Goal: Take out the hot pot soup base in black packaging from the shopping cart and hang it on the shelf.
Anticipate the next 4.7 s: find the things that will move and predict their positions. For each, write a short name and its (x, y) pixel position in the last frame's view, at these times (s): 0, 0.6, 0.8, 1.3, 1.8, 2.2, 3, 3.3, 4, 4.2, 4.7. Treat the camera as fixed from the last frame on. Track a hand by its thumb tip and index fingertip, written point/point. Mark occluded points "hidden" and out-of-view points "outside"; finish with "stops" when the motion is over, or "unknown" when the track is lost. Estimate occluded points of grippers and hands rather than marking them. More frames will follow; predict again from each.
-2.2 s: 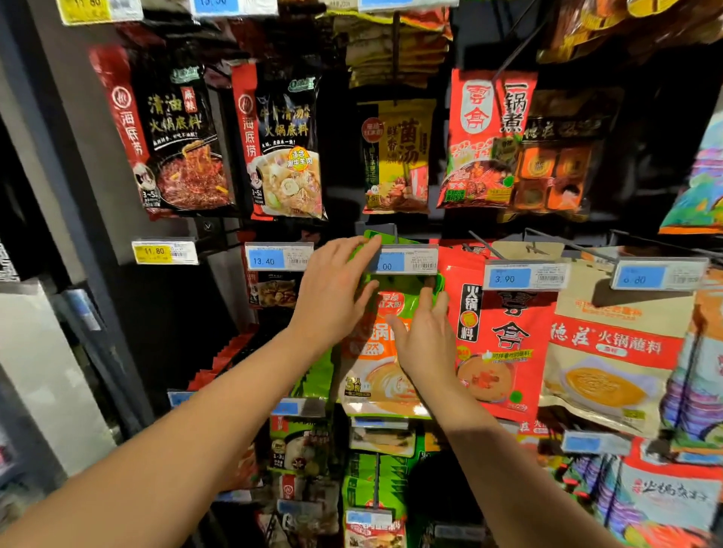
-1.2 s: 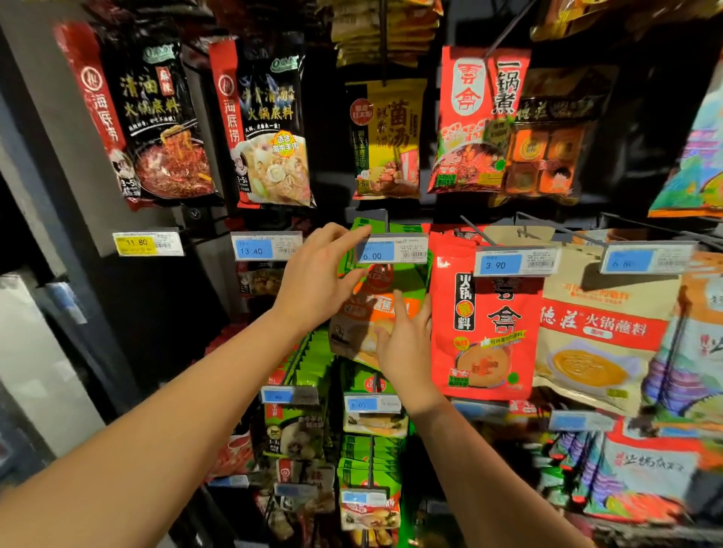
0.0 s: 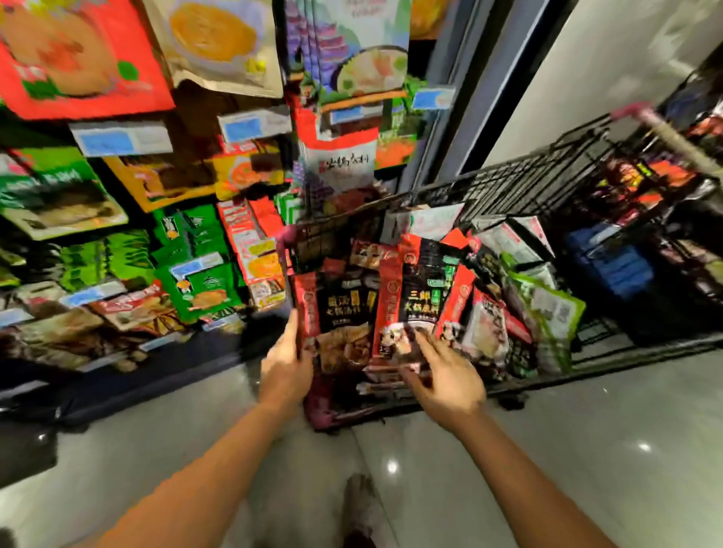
black wire shopping cart: (486, 288) (395, 330) (344, 342) (314, 378) (304, 367) (320, 368) (341, 347) stops
green and orange dipping sauce packet: hidden hidden hidden hidden hidden hidden (380, 356) (382, 356) (295, 343) (304, 342) (306, 353)
left hand: (303, 348)/(293, 305) (184, 418)/(166, 384) (130, 470)/(101, 436) (28, 487)/(12, 452) (21, 489)/outside (53, 458)/(23, 428) (386, 353)/(376, 346) (377, 353)/(375, 353) (279, 330)/(285, 337) (300, 325)/(297, 326) (290, 354)/(283, 343)
right hand: (402, 364)/(415, 329) (324, 479)/(358, 454) (265, 512)/(306, 472) (279, 526)/(321, 491) (262, 520)/(313, 485) (260, 526)/(307, 461) (400, 357)/(419, 363) (409, 358)/(417, 361) (296, 379)/(290, 366) (293, 385)/(292, 379) (411, 376)/(416, 371)

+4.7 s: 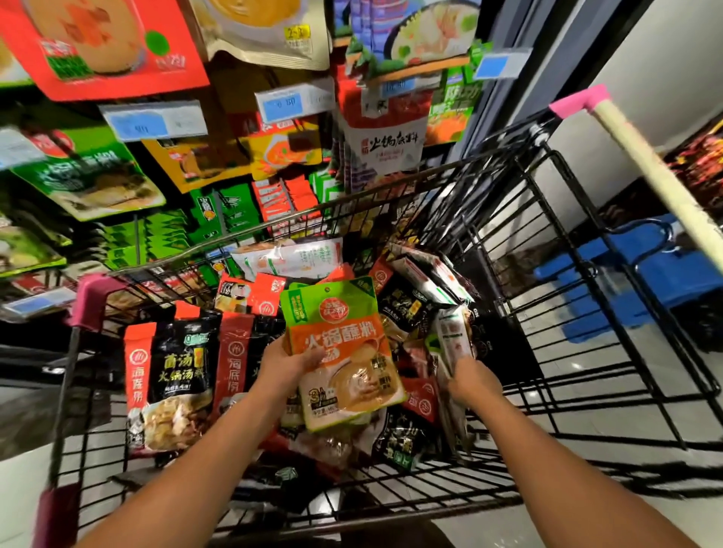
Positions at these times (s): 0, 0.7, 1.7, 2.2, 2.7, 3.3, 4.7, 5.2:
green and orange dipping sauce packet: hidden hidden (446, 396) (352, 286) (289, 345) (194, 318) outside outside
green and orange dipping sauce packet: (448, 407) (332, 351) (336, 350) (300, 352) (211, 377) (88, 362) outside outside
green and orange dipping sauce packet: (342, 353) (277, 366) hidden hidden hidden hidden hidden hidden
left hand: (325, 352)/(318, 340) (300, 331)/(312, 337) (317, 347)/(309, 338) (288, 355)/(278, 341) (230, 369)/(221, 355) (123, 356)/(129, 328) outside outside
right hand: (451, 380)/(457, 375) (332, 386)/(321, 367) (440, 385)/(442, 382) (375, 339)/(359, 321) (279, 346)/(327, 313) (215, 303)/(249, 274) outside outside

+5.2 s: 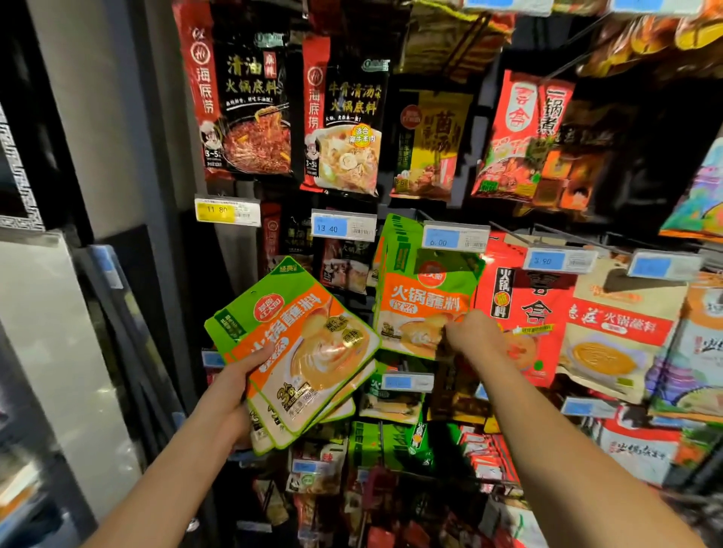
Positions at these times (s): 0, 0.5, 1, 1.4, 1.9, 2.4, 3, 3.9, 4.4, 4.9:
green and orange dipping sauce packet: (294, 345) (357, 377) (415, 343) (438, 316) (437, 318) (430, 307) (438, 283) hidden hidden hidden
green and orange dipping sauce packet: hidden hidden (323, 384) (304, 366) (296, 363) (298, 366) (391, 389) (432, 313) (443, 263) hidden
green and orange dipping sauce packet: hidden hidden hidden hidden hidden hidden hidden (320, 373) (423, 363) (430, 324)
left hand: (280, 345)/(284, 341) (340, 378)/(347, 375) (323, 363)/(332, 368) (288, 352)/(300, 352) (280, 349)/(289, 350) (281, 355)/(292, 356) (363, 359)/(370, 363) (309, 355)/(315, 359) (407, 336)/(409, 340) (424, 249)/(434, 212)
right hand: (448, 319)/(461, 332) (376, 356)/(396, 363) (441, 332)/(451, 317) (467, 311)/(495, 298) (467, 319)/(491, 307) (452, 313)/(465, 326) (420, 359)/(429, 346) (463, 304)/(474, 299) (458, 336)/(471, 314) (464, 302)/(476, 282)

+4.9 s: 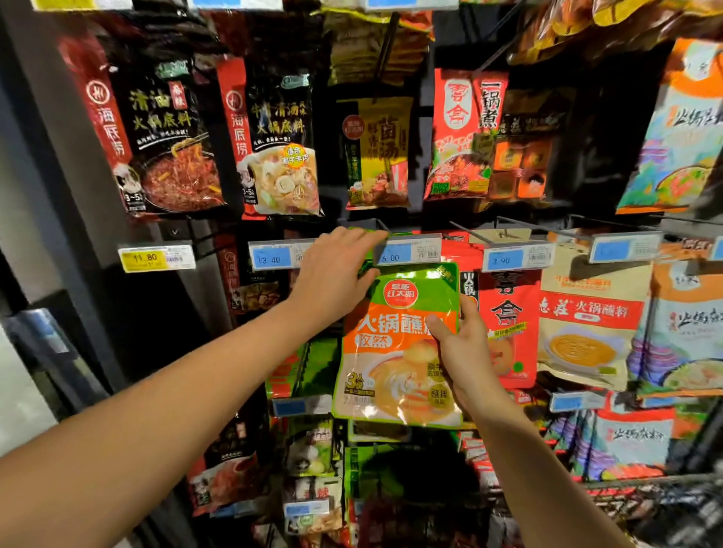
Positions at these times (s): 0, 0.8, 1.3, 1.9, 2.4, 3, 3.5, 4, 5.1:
left hand: (376, 267)/(380, 227) (374, 271)/(379, 237) (454, 459)/(454, 434) outside outside outside outside outside outside
right hand: (427, 316)/(435, 294) (405, 317)/(418, 282) (534, 499)/(528, 478) outside outside outside outside outside outside

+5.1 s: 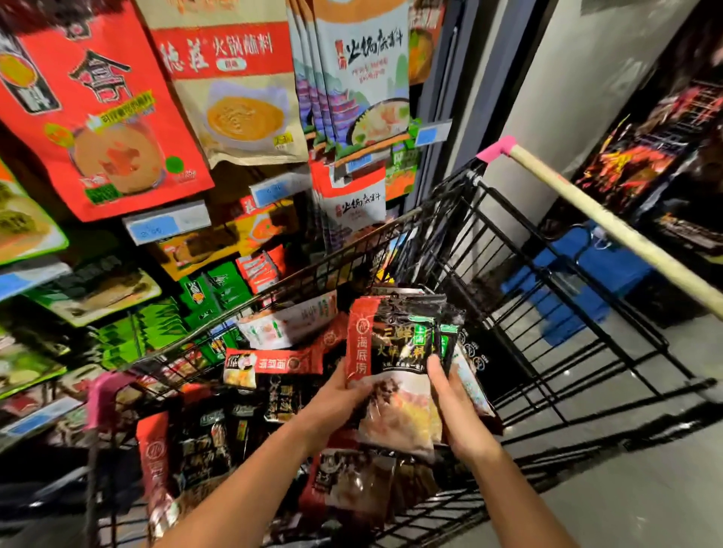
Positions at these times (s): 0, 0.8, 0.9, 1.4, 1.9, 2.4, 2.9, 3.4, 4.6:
black and red soup base packet: (395, 373) (428, 393) (421, 389) (188, 345) outside outside outside outside outside
black and red soup base packet: (356, 480) (355, 438) (337, 413) outside hidden outside outside outside outside
left hand: (378, 381)/(371, 357) (346, 436)/(341, 434) (326, 411)/(324, 409) outside outside outside outside outside outside
right hand: (427, 350)/(431, 344) (430, 404)/(451, 376) (428, 398)/(460, 363) (226, 348)/(257, 288) outside outside outside outside outside

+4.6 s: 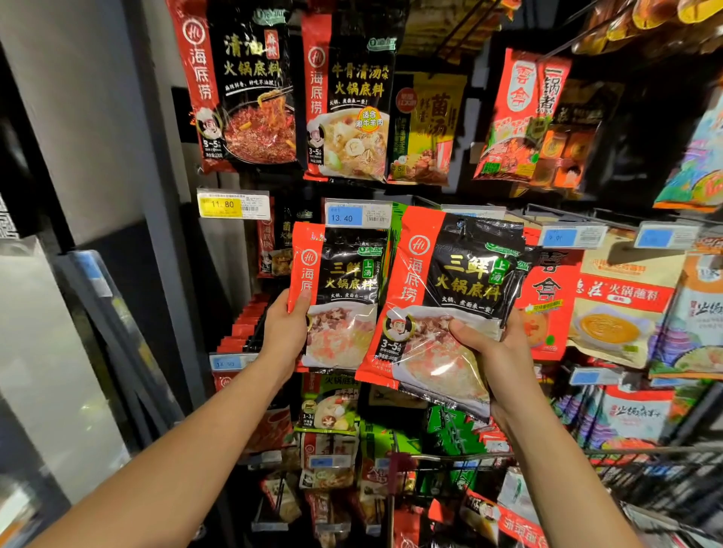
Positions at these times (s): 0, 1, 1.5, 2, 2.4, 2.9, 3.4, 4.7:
black and red soup base packet: (446, 307) (451, 308) (446, 306) (448, 308) (451, 311) (456, 319) (457, 322) (459, 316)
left hand: (305, 288)/(309, 285) (311, 290)/(317, 285) (307, 281)/(314, 278) (312, 283)/(318, 286) (313, 287)/(318, 285) (320, 275)/(321, 274) (317, 285)/(323, 284) (319, 275)/(325, 280)
right hand: (452, 326)/(493, 289) (454, 328)/(497, 292) (449, 324)/(491, 295) (448, 329)/(489, 299) (449, 330)/(497, 297) (453, 338)/(482, 308) (458, 342)/(481, 313) (459, 339)/(498, 298)

